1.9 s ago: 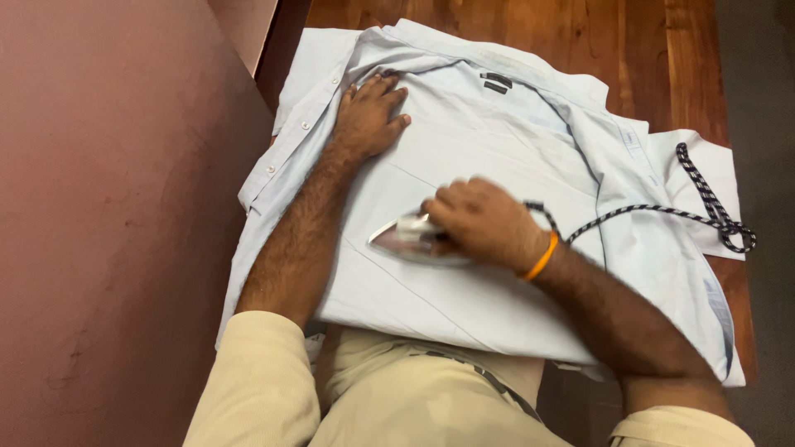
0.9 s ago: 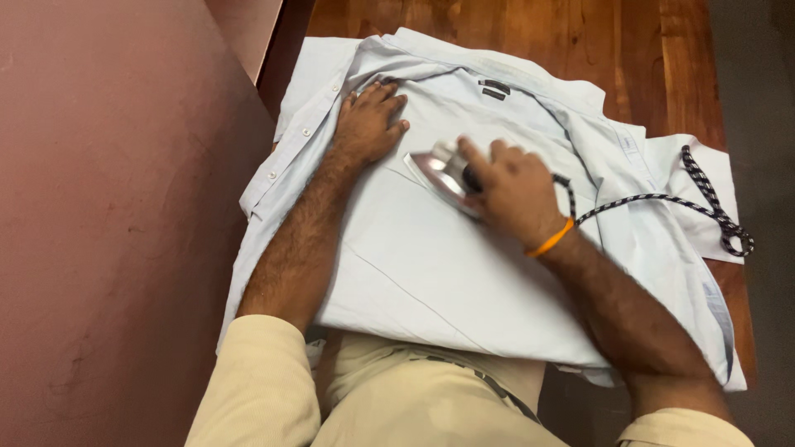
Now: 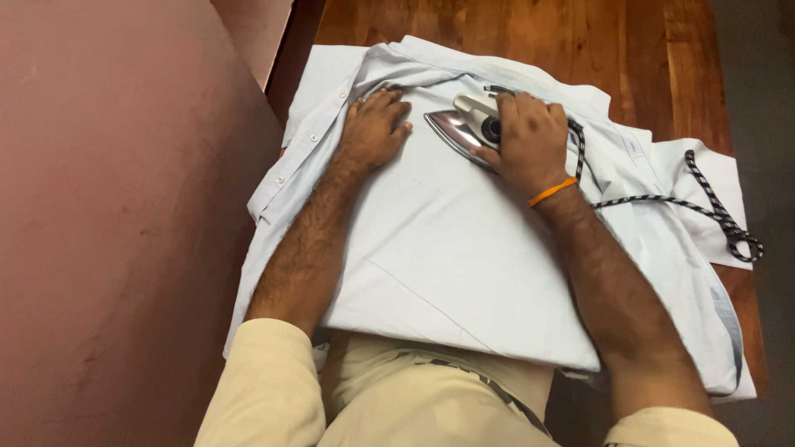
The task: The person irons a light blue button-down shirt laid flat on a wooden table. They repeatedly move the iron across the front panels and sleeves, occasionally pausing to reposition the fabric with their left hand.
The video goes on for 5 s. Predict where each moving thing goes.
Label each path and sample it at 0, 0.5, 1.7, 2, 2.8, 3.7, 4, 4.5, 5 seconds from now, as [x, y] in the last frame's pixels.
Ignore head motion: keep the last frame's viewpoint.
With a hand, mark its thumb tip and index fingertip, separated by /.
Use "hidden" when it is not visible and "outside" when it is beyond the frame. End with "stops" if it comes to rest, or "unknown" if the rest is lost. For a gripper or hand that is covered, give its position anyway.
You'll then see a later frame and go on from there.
corded clothes iron: [486, 134] [439, 244] [437, 251] [450, 200] [451, 213] [454, 197] [472, 170] [430, 254] [434, 232]
right hand: [474, 151]/[498, 100] [457, 272]/[450, 225] [454, 276]/[441, 238] [448, 203]/[455, 178] [450, 217]/[458, 190] [449, 199]/[466, 175] [462, 176]/[484, 146] [413, 255]/[430, 236] [430, 230]/[439, 207]

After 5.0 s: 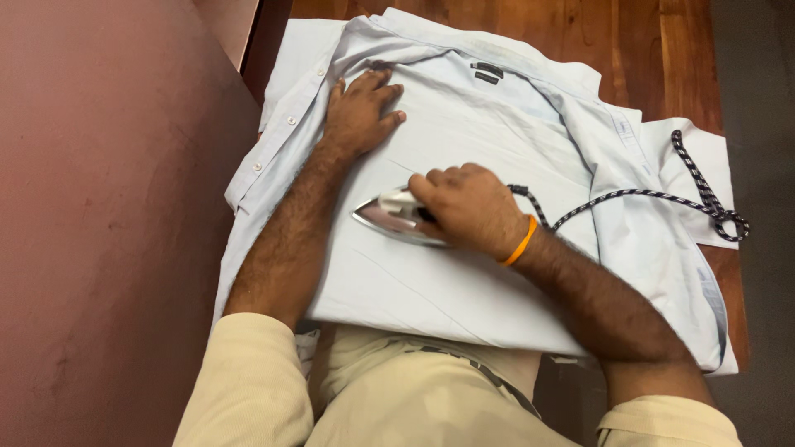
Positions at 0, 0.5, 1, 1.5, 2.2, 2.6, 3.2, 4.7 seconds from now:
corded clothes iron: [420, 219] [435, 195] [434, 192] [441, 185] [469, 136] [441, 194] [447, 180] [548, 104]
light blue button-down shirt: [472, 189] [472, 189] [472, 189] [472, 189] [472, 189] [472, 189] [472, 189] [433, 189]
left hand: [404, 117]/[399, 86] [406, 122]/[398, 87] [405, 120]/[399, 91] [404, 122]/[400, 86] [401, 116]/[399, 85] [399, 115]/[398, 87] [396, 114]/[398, 89] [234, 202]/[232, 204]
right hand: [415, 216]/[424, 192] [429, 196]/[446, 170] [428, 197]/[444, 161] [431, 195]/[451, 159] [455, 144]/[473, 90] [429, 198]/[447, 168] [438, 185]/[456, 154] [341, 67]/[352, 26]

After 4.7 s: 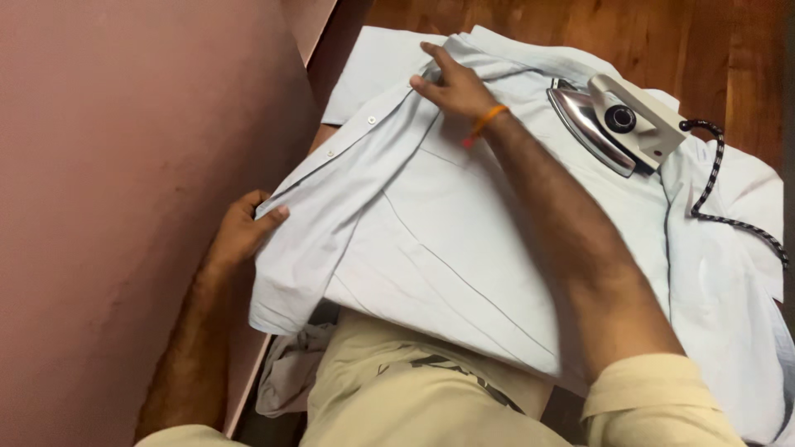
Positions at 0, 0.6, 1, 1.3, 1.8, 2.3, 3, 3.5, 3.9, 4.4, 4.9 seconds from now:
corded clothes iron: [615, 125] [615, 125] [615, 125] [615, 125] [615, 125] [615, 125] [615, 125] [633, 106] [506, 129] [461, 121] [475, 130]
light blue button-down shirt: [509, 205] [534, 215] [538, 217] [537, 218] [537, 216] [534, 214] [533, 204] [536, 214] stops
left hand: [286, 208]/[282, 210] [461, 390]/[487, 359] [467, 391]/[474, 383] [472, 415]/[490, 404] [480, 438]/[485, 400] [446, 55]/[436, 55] [452, 101]/[438, 64] [460, 90]/[435, 58] [408, 42]/[432, 58] [385, 32]/[423, 48] [425, 58]/[421, 65]
right hand: [407, 81]/[420, 41] [570, 75]/[562, 57] [553, 107]/[553, 98] [550, 117]/[556, 111] [476, 133]/[506, 96] [548, 56]/[559, 32] [550, 85]/[563, 46] [644, 97]/[664, 88] [515, 116]/[541, 118] [469, 103]/[478, 94] [470, 121]/[499, 111]

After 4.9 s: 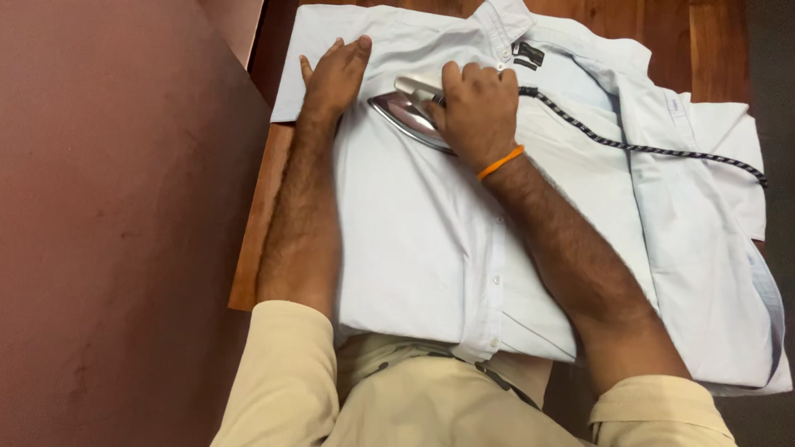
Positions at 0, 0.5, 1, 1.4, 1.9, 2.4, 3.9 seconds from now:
corded clothes iron: [431, 114] [421, 136] [424, 152] [440, 130] [445, 126] [454, 120] [441, 150]
left hand: [367, 41]/[367, 46] [362, 70]/[359, 44] [366, 71]/[350, 57] [369, 84]/[348, 46] [367, 75]/[349, 44] [363, 85]/[354, 62] [378, 95]/[355, 60]
right hand: [426, 104]/[453, 90] [413, 147]/[442, 116] [415, 165]/[440, 127] [433, 139]/[459, 106] [435, 135]/[462, 104] [441, 128]/[470, 96] [483, 308]/[487, 267]

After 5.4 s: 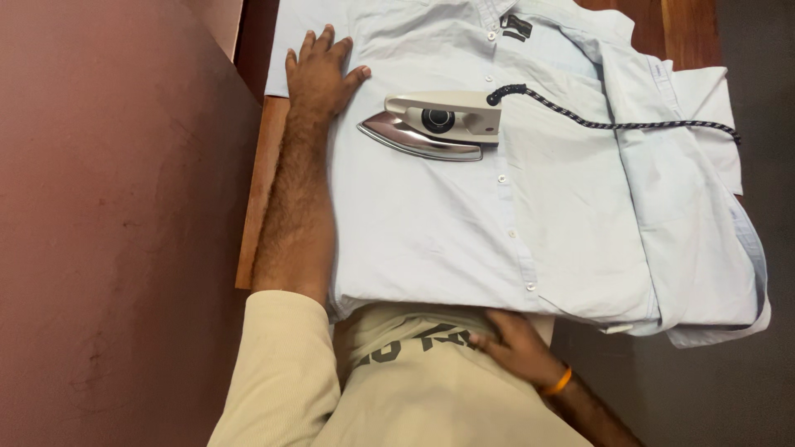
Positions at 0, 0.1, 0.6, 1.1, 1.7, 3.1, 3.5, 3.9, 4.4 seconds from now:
corded clothes iron: [435, 127] [435, 127] [435, 127] [425, 126] [424, 144] [420, 210] [419, 122] [421, 159] [421, 183]
left hand: [369, 73]/[346, 39] [369, 73]/[346, 40] [367, 71]/[346, 40] [363, 70]/[346, 39] [347, 62]/[339, 38] [357, 65]/[337, 36] [361, 65]/[337, 36] [365, 72]/[334, 36] [365, 72]/[334, 37]
right hand: [471, 336]/[474, 312] [481, 325]/[492, 318] [463, 216]/[467, 173] [409, 121]/[438, 95] [413, 147]/[433, 111] [406, 217]/[428, 190] [407, 124]/[428, 92] [407, 163]/[425, 129] [414, 185]/[409, 149]

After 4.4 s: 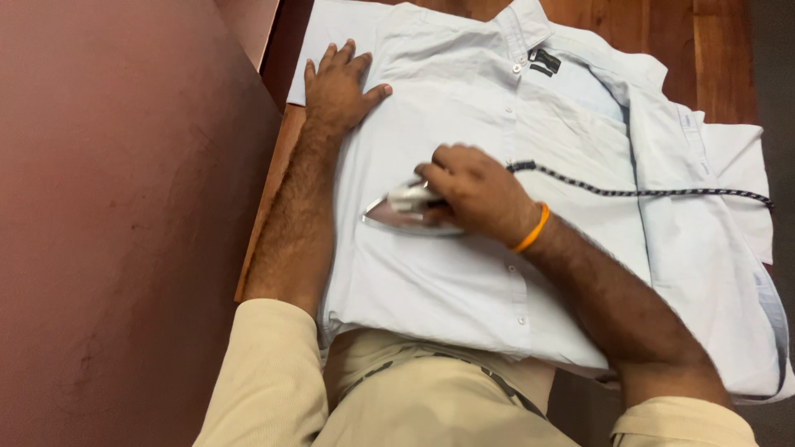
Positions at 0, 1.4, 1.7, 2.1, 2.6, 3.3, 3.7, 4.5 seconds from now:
corded clothes iron: [432, 207] [438, 184] [433, 257] [431, 233] [427, 271] [446, 189] [417, 272] [435, 197]
left hand: [390, 92]/[365, 55] [437, 135]/[444, 101] [438, 132]/[444, 100] [439, 133]/[445, 100] [439, 135]/[443, 102] [441, 136]/[443, 101] [438, 137]/[440, 99] [424, 117]/[418, 88]
right hand: [423, 211]/[422, 175] [426, 188]/[438, 159] [411, 266]/[422, 240] [411, 236]/[425, 210] [412, 283]/[416, 258] [433, 193]/[444, 159] [414, 278]/[411, 258] [422, 194]/[422, 155]

